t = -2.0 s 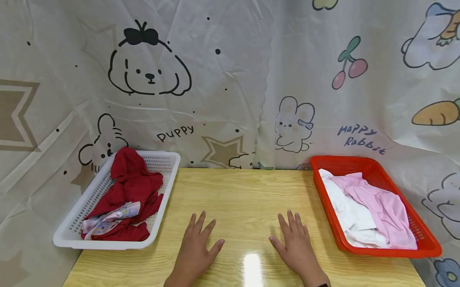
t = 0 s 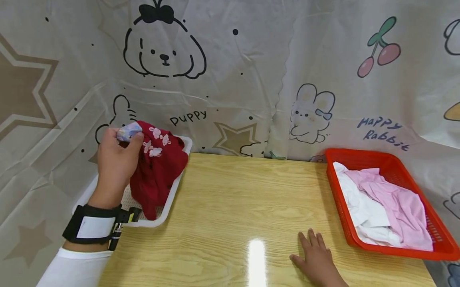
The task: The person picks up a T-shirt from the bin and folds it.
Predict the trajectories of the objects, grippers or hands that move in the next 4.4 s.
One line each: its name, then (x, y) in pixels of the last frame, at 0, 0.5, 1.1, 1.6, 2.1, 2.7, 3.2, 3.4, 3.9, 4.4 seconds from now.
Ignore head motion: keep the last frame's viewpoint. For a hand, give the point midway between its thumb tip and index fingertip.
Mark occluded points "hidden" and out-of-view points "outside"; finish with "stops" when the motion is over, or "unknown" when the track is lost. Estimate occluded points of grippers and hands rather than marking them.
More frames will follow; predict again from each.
dark red T-shirt: (155, 166) (219, 181) (224, 220) (230, 223) (226, 225) (243, 241) (247, 242) (254, 240) (254, 242) (259, 240)
left hand: (133, 134) (195, 155) (223, 228) (209, 206) (206, 206) (202, 226) (201, 228) (200, 228) (203, 236) (198, 239)
right hand: (288, 240) (288, 239) (288, 239) (273, 216) unknown

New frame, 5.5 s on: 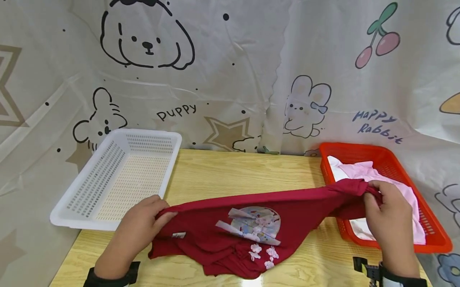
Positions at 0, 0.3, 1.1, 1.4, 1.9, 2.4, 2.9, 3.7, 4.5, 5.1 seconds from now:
dark red T-shirt: (248, 227) (249, 228) (247, 246) (248, 245) (257, 242) (252, 239) (251, 240) (252, 212) (244, 201) (238, 203)
left hand: (173, 214) (169, 214) (187, 261) (211, 231) (215, 208) (191, 214) (206, 230) (174, 171) (197, 153) (211, 201)
right hand: (357, 185) (371, 187) (337, 210) (327, 215) (352, 207) (326, 202) (316, 208) (370, 169) (292, 146) (275, 192)

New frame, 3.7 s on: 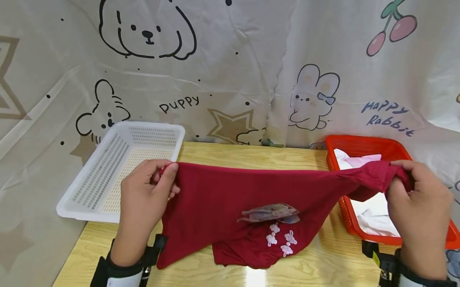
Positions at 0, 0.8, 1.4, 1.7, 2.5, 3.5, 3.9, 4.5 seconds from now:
dark red T-shirt: (255, 207) (247, 195) (241, 196) (240, 196) (255, 178) (253, 184) (255, 189) (255, 195)
left hand: (176, 165) (200, 146) (214, 194) (205, 219) (200, 193) (220, 205) (225, 226) (218, 234)
right hand: (380, 164) (297, 140) (279, 186) (265, 218) (296, 188) (285, 237) (296, 243) (299, 246)

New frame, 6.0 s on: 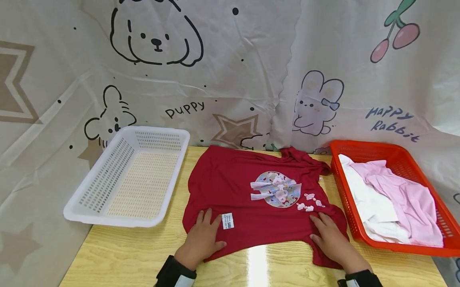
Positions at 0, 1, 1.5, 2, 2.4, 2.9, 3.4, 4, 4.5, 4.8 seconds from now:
dark red T-shirt: (260, 201) (259, 182) (257, 184) (255, 197) (258, 190) (254, 189) (255, 190) (254, 190) (255, 204) (254, 215)
left hand: (218, 226) (217, 210) (208, 208) (203, 225) (201, 185) (213, 207) (205, 211) (215, 202) (209, 224) (207, 229)
right hand: (302, 223) (299, 210) (311, 209) unknown

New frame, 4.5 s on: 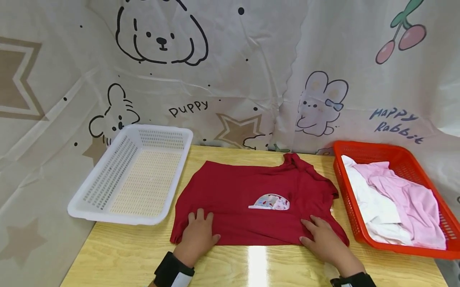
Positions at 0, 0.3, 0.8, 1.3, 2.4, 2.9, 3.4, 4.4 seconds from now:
dark red T-shirt: (257, 204) (256, 215) (259, 216) (261, 218) (260, 217) (261, 221) (261, 226) (258, 229)
left hand: (212, 223) (209, 228) (226, 179) (212, 181) (211, 189) (204, 191) (198, 204) unknown
right hand: (293, 226) (295, 228) (287, 168) (300, 173) (308, 167) (316, 176) (321, 214) (303, 236)

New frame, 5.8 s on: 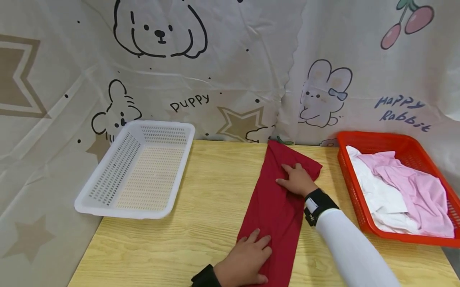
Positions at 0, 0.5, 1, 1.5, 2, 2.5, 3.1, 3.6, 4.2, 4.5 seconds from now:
dark red T-shirt: (277, 215) (273, 210) (263, 198) (260, 190) (258, 194) (256, 194) (257, 192) (254, 192) (254, 193) (257, 208)
left hand: (262, 262) (281, 237) (272, 212) (259, 201) (255, 235) (251, 217) (228, 188) (238, 213) (238, 231) (242, 219)
right hand: (274, 171) (254, 174) (257, 180) (264, 238) (270, 224) (276, 217) (274, 189) (269, 206) (268, 227) (275, 215)

